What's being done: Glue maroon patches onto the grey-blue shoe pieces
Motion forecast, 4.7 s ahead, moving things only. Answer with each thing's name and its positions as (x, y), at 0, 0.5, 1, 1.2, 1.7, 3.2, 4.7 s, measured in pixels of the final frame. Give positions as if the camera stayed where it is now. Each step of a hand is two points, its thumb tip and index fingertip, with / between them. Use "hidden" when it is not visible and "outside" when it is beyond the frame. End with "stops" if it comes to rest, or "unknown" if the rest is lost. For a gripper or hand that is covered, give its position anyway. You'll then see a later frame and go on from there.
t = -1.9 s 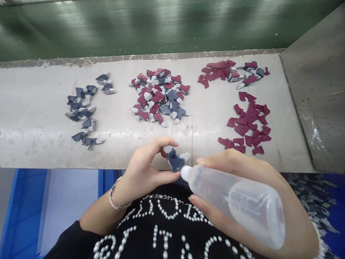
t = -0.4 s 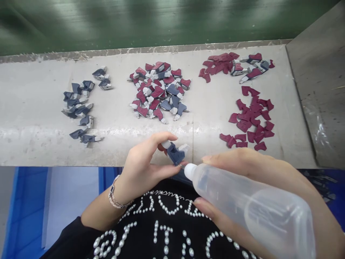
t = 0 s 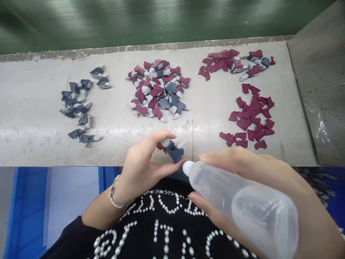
clear plastic glue bottle: (241, 203) (241, 201) (242, 184) (246, 183) hidden (192, 126) (192, 126)
grey-blue shoe piece: (174, 150) (173, 150) (173, 149) (173, 149) (165, 151) (176, 150) (179, 151)
maroon patch: hidden hidden hidden hidden hidden (218, 132) (184, 154)
left hand: (182, 160)/(177, 138) (181, 157)/(175, 137) (179, 157)/(173, 136) (180, 158)/(174, 136) (182, 160)/(166, 143) (179, 158)/(172, 150) (188, 164)/(179, 155)
right hand: (193, 190)/(203, 176) (193, 188)/(212, 183) (193, 177)/(207, 167) (194, 176)/(210, 167) unknown

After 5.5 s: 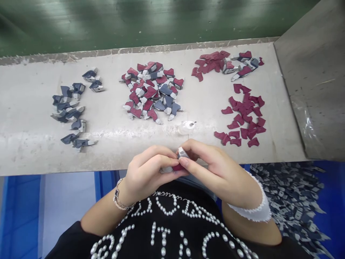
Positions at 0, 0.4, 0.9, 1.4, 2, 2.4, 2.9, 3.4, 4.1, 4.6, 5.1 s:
grey-blue shoe piece: (179, 156) (176, 160) (175, 166) (171, 167) (176, 176) (176, 173) (175, 167) (177, 166) (179, 161) (180, 160) (176, 159)
maroon patch: (178, 167) (178, 168) (179, 174) (174, 175) (176, 186) (177, 182) (177, 177) (178, 175) (177, 169) (178, 168) (178, 165)
left hand: (185, 171)/(179, 165) (185, 174)/(175, 166) (188, 189)/(174, 173) (181, 190)/(170, 174) (181, 199)/(171, 185) (180, 194)/(174, 182) (176, 183)/(175, 177) (176, 179)/(175, 173) (178, 174)/(181, 161) (177, 177)/(183, 163) (173, 172)/(179, 151)
right hand: (179, 159)/(183, 166) (179, 157)/(180, 168) (183, 166)/(184, 178) (179, 167)/(176, 175) (183, 180)/(176, 182) (183, 176)/(173, 175) (180, 171)/(174, 169) (186, 175)/(178, 171) (183, 175)/(174, 156) (189, 166)/(176, 163) (189, 164)/(185, 161)

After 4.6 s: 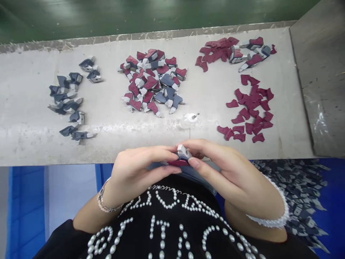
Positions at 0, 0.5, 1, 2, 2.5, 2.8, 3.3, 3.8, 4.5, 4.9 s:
grey-blue shoe piece: (181, 154) (176, 153) (177, 154) (150, 128) (146, 140) (140, 153) (168, 172) (172, 154) (169, 140) (169, 144)
maroon patch: (178, 163) (178, 159) (176, 164) (174, 179) hidden hidden hidden hidden hidden hidden
maroon patch: (239, 137) (239, 137) (239, 137) (239, 137) (239, 137) (239, 138) (231, 134) (235, 135) (200, 154) (189, 150)
left hand: (176, 171)/(184, 157) (173, 166)/(180, 144) (169, 165)/(176, 157) (154, 137)/(147, 128) (152, 146)/(143, 138) (149, 164)/(134, 150) (178, 187)/(165, 169) (178, 169)/(168, 152) (176, 149)/(165, 138) (175, 151)/(164, 141)
right hand: (189, 160)/(176, 157) (190, 158)/(186, 154) (187, 158)/(183, 162) (197, 164)/(203, 152) (211, 172)/(211, 166) (233, 140)/(234, 130) (225, 131)/(231, 129) (229, 134)/(237, 137) (202, 154)/(200, 157) unknown

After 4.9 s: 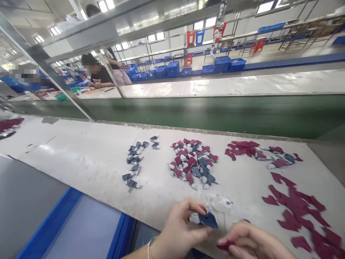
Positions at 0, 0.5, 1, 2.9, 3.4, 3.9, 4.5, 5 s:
grey-blue shoe piece: (206, 219) (206, 218) (208, 218) (205, 229) (227, 254) (222, 248) (194, 198) (178, 169)
maroon patch: (226, 234) (212, 221) (210, 223) hidden hidden hidden (194, 199) (177, 168)
left hand: (213, 231)/(202, 215) (212, 228)/(206, 217) (214, 232)/(209, 221) outside/(203, 237) outside outside (195, 227)/(190, 198) (168, 161)/(167, 160)

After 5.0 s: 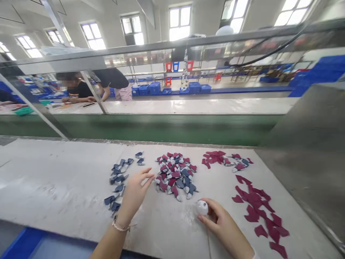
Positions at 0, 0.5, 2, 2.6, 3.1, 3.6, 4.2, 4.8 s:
clear plastic glue bottle: (202, 209) (217, 211) (231, 253) outside (231, 258) outside outside outside
grey-blue shoe piece: (164, 183) (154, 166) stops
maroon patch: (165, 183) (154, 165) stops
grey-blue shoe piece: (115, 207) (123, 204) (192, 246) (190, 243) (191, 243) (194, 242) stops
left hand: (155, 177)/(154, 176) (123, 206)/(127, 201) outside/(193, 232) outside/(193, 232) outside/(194, 229) stops
right hand: (199, 212)/(199, 203) (215, 208)/(208, 203) (206, 251)/(215, 245) (206, 254)/(213, 247) (207, 257)/(212, 250) outside/(213, 249) outside/(214, 251) outside/(213, 247)

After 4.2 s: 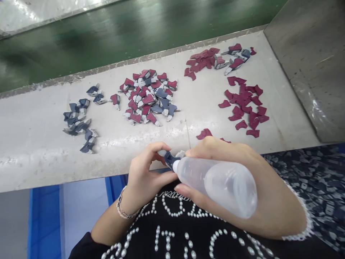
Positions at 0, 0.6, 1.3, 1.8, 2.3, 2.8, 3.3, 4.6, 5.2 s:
clear plastic glue bottle: (217, 183) (219, 183) (223, 188) (226, 196) (220, 194) (225, 179) (251, 143) (189, 112) (189, 112)
maroon patch: (204, 134) (204, 134) (204, 134) (204, 134) (204, 134) (204, 134) (204, 134) (183, 151) (174, 147)
grey-blue shoe piece: (171, 160) (171, 158) (172, 159) (171, 158) (169, 156) (170, 158) (160, 160) (171, 148) (170, 148)
left hand: (180, 169)/(169, 150) (180, 168)/(171, 149) (178, 169)/(170, 148) (179, 167)/(168, 148) (177, 162)/(168, 146) (179, 165)/(167, 148) (182, 176)/(158, 156) (175, 153)/(168, 148) (176, 154)/(168, 150)
right hand: (176, 187)/(187, 171) (178, 184)/(186, 168) (184, 192)/(187, 174) (186, 196)/(201, 184) (187, 188)/(195, 179) (188, 175)/(196, 162) (205, 157)/(209, 127) (188, 150)/(183, 152) (177, 148)/(185, 148)

